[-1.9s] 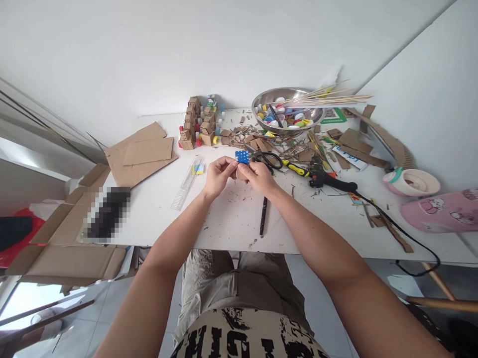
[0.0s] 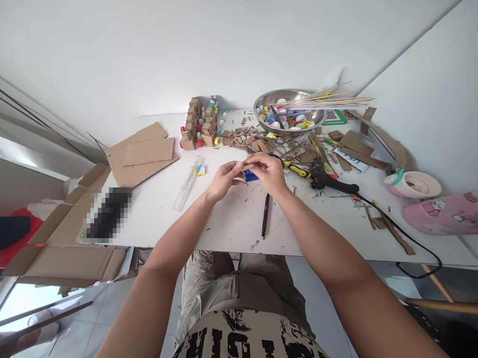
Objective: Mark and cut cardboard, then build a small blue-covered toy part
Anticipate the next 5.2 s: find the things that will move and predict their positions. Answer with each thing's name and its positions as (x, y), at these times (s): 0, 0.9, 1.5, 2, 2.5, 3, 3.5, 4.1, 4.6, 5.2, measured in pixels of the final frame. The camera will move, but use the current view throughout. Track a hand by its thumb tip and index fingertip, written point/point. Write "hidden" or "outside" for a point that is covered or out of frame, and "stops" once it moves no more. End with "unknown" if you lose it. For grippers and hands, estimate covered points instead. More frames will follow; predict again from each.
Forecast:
small blue-patterned cardboard strip: (249, 172) (247, 179) (245, 176) (241, 179) (237, 166) (241, 162) (237, 167) (234, 170) stops
left hand: (247, 159)/(242, 170) (249, 162)/(233, 173) (244, 158)/(231, 178) (245, 158)/(228, 176) (228, 149)/(223, 169) (238, 170)/(236, 159) (234, 174)/(233, 165) (231, 176)/(226, 166) stops
right hand: (240, 165)/(240, 167) (238, 162)/(251, 176) (234, 164)/(244, 178) (228, 169)/(242, 182) (227, 174)/(237, 160) (241, 161)/(237, 151) (233, 174)/(229, 159) (233, 175)/(227, 165) stops

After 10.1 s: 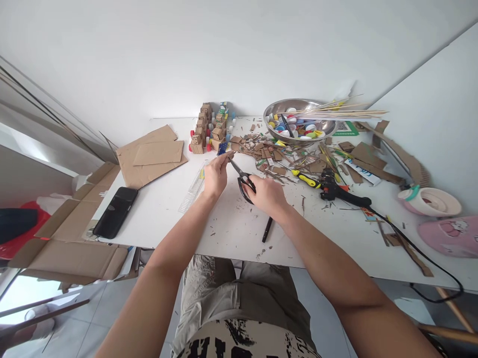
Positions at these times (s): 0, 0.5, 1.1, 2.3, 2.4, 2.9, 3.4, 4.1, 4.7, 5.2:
small blue-patterned cardboard strip: (224, 151) (225, 151) (225, 150) (247, 163) (240, 162) (225, 154) (225, 152) (223, 151) stops
black scissors: (243, 179) (243, 179) (242, 180) (266, 166) (259, 170) (244, 180) stops
left hand: (223, 156)/(232, 152) (225, 156)/(233, 152) (222, 155)/(229, 154) (249, 164)/(249, 166) (242, 160)/(243, 166) (226, 152)/(230, 155) (226, 152)/(229, 155) (223, 158)/(231, 155) stops
right hand: (234, 182)/(241, 190) (234, 181)/(241, 189) (234, 185)/(245, 192) (239, 173)/(254, 172) (238, 176)/(250, 173) (237, 183)/(242, 191) (237, 183)/(244, 192) (237, 183)/(242, 191) (231, 182)/(239, 192) (231, 180)/(238, 193)

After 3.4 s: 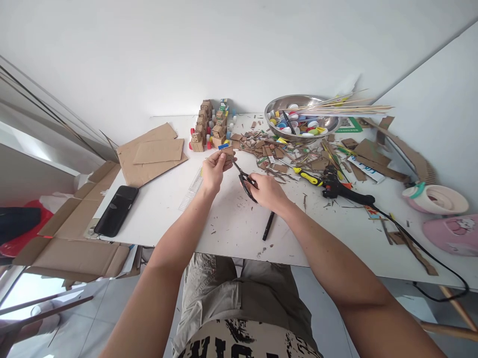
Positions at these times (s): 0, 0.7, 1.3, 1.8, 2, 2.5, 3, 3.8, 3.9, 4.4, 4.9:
small blue-patterned cardboard strip: (226, 150) (223, 149) (222, 149) (222, 148) (222, 147) (208, 147) (217, 148) (223, 149) stops
black scissors: (244, 178) (245, 177) (242, 179) (246, 179) (246, 179) (251, 173) (263, 170) stops
yellow and black screwdriver: (307, 176) (307, 176) (307, 176) (307, 176) (307, 176) (307, 176) (286, 174) (253, 170) (250, 172) (248, 174) (246, 177)
left hand: (227, 150)/(229, 153) (224, 156)/(231, 153) (224, 157)/(232, 152) (224, 155)/(230, 151) (224, 155)/(230, 151) (211, 146)/(215, 149) (219, 146)/(222, 148) (226, 148)/(226, 150) (227, 147)/(228, 151) (226, 153)/(233, 152) (223, 157)/(231, 151)
right hand: (238, 182)/(244, 190) (238, 182)/(243, 189) (231, 180)/(240, 190) (231, 178)/(239, 191) (232, 176)/(238, 190) (247, 180)/(249, 182) (292, 164)/(285, 164) (251, 173)/(241, 167) (247, 175)/(237, 169) (245, 176)/(236, 169) (239, 176)/(232, 177)

